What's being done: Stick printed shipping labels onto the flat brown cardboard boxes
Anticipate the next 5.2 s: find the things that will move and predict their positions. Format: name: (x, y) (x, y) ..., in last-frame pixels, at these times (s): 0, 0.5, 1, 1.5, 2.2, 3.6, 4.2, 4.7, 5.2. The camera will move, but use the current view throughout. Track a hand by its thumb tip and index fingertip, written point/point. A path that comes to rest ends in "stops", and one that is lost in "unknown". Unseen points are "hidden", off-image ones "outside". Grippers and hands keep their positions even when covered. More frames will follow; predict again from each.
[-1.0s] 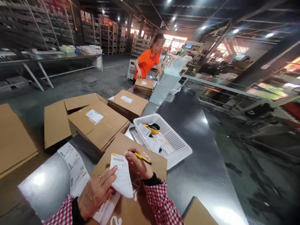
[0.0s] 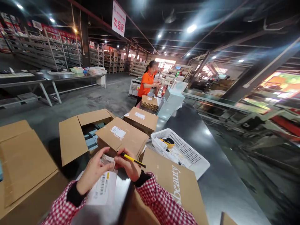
yellow pen: (134, 161) (108, 152) (103, 150) (101, 147) (105, 128) (160, 175) (203, 218) (173, 180) (174, 187)
long strip of shipping labels: (102, 187) (70, 180) (65, 177) (77, 162) (71, 145) (100, 145) (163, 216) outside outside
shipping label with pen marks: (108, 162) (85, 159) (82, 158) (93, 139) (94, 124) (100, 128) stops
shipping label with pen marks: hidden hidden hidden hidden hidden (101, 144) (165, 206) (166, 196) (157, 185)
left hand: (113, 161)/(111, 149) (89, 156)/(91, 161) (86, 156)/(86, 161) (88, 145)/(89, 145) (96, 132)/(99, 132) (105, 133)/(104, 134) outside/(145, 192) (177, 220)/(164, 198) (153, 197)/(154, 193)
right hand: (115, 158)/(119, 155) (91, 153)/(96, 150) (87, 156)/(91, 150) (89, 143)/(93, 140) (99, 127)/(100, 124) (148, 158)/(146, 161) (184, 206)/(182, 193) (166, 173)/(168, 170) (164, 175)/(161, 178)

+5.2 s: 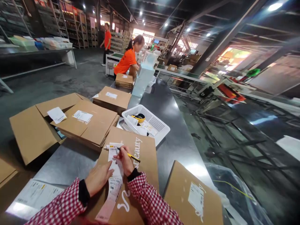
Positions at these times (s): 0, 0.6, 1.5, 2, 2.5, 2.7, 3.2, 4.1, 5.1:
yellow pen: (130, 156) (140, 186) (134, 192) (133, 193) (135, 194) (135, 194) (139, 194) (139, 195) (165, 181)
long strip of shipping labels: (112, 191) (106, 192) (107, 194) (106, 197) (106, 197) (106, 198) (107, 197) hidden (108, 191)
left hand: (111, 169)/(114, 165) (112, 171)/(111, 155) (107, 173)/(109, 155) stops
right hand: (121, 148)/(120, 150) (119, 166)/(120, 164) (109, 170)/(107, 174) (108, 171)/(106, 175) (108, 170)/(107, 175) (108, 170)/(107, 174) (111, 170)/(109, 174) (110, 171)/(110, 176) (132, 156)/(133, 157)

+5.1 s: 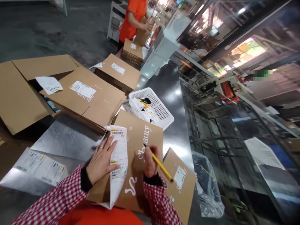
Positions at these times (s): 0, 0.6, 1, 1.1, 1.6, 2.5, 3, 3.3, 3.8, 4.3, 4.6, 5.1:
yellow pen: (159, 164) (145, 111) (155, 114) stops
long strip of shipping labels: (117, 180) (109, 187) (127, 206) (121, 216) outside outside outside outside outside outside outside (219, 221)
shipping label with pen marks: (119, 143) (111, 149) (138, 199) (138, 200) (147, 208) (163, 224) outside outside (216, 218) (213, 222) (213, 220) (214, 187)
white backing paper scrap: (108, 128) (108, 128) (122, 152) (126, 159) (150, 199) (146, 216) (166, 220) (174, 222) (202, 187) stops
left hand: (115, 164)/(116, 141) (107, 170)/(108, 149) (109, 205)/(110, 193) (110, 213)/(106, 203) outside unknown
right hand: (145, 147)/(144, 148) (153, 119)/(150, 116) (141, 196)/(131, 186) (135, 203)/(131, 192) (165, 213)/(156, 207) outside outside outside/(203, 220) (224, 195)/(220, 193) (226, 214)/(216, 210) (222, 212)/(216, 210) (222, 197)/(213, 193)

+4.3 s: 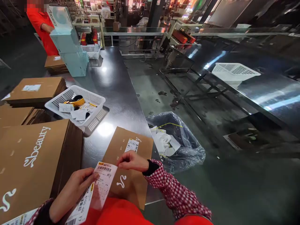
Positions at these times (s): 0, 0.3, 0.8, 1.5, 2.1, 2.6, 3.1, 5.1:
long strip of shipping labels: (82, 205) (83, 203) (102, 180) (113, 146) (114, 142) (117, 140) (95, 149) hidden
shipping label with pen marks: (103, 184) (104, 182) (112, 146) (117, 130) (115, 127) (111, 128) (117, 123) (101, 119)
left hand: (98, 173)/(94, 184) (100, 171)/(94, 181) (110, 155)/(111, 153) (115, 132)/(116, 134) (117, 130)/(117, 131) (117, 132)/(120, 130) (116, 137)/(120, 131) unknown
right hand: (117, 168)/(115, 168) (119, 167)/(117, 168) (114, 151)/(115, 152) (116, 133)/(117, 134) (118, 131)/(118, 132) (120, 127)/(119, 128) (126, 129)/(122, 128) outside

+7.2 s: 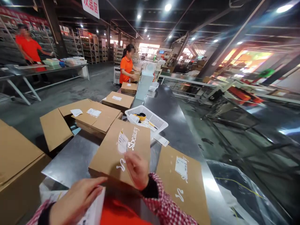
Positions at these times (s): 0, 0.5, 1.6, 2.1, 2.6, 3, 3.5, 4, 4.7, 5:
long strip of shipping labels: (91, 209) (104, 180) (105, 180) (112, 181) (121, 182) (114, 176) (106, 170) (113, 180) (99, 174) (110, 180)
flat brown cardboard box: (123, 152) (123, 152) (123, 152) (124, 155) (155, 170) (181, 182) stops
printed shipping label: (123, 144) (118, 163) (130, 140) (135, 141) (156, 154) (181, 168) stops
printed shipping label: hidden hidden hidden hidden hidden hidden (115, 163) (130, 138) stops
left hand: (96, 186)/(101, 178) (118, 163)/(122, 163) (109, 167)/(110, 171) unknown
right hand: (127, 160)/(122, 159) (123, 146)/(119, 153) (129, 134)/(132, 129) (157, 163)/(157, 164) unknown

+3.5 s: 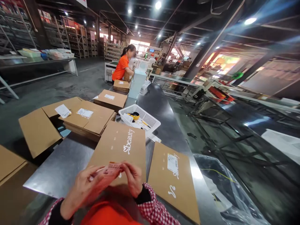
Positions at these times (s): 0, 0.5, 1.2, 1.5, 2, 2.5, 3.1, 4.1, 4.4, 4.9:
long strip of shipping labels: (103, 179) (110, 188) (94, 182) (107, 188) (100, 186) (115, 194) (105, 186) (107, 190) (107, 190) (103, 186)
flat brown cardboard box: (120, 152) (120, 152) (120, 158) (120, 156) (125, 159) (147, 169) (175, 182) stops
printed shipping label: (112, 169) (125, 139) (124, 140) (126, 140) (132, 143) (150, 155) (174, 170) stops
printed shipping label: hidden hidden hidden hidden hidden hidden (107, 183) (125, 140) stops
left hand: (103, 173)/(105, 171) (100, 172)/(104, 175) (95, 171)/(97, 171) (109, 176)/(110, 177) (103, 174)/(103, 173) (112, 190)/(117, 189) (104, 197)/(105, 181) (100, 177)/(101, 179) (100, 177)/(103, 178) (95, 177)/(93, 178)
right hand: (124, 164)/(120, 166) (126, 136)/(129, 131) (145, 146)/(146, 146) (147, 165)/(149, 169) (153, 173)/(153, 172) unknown

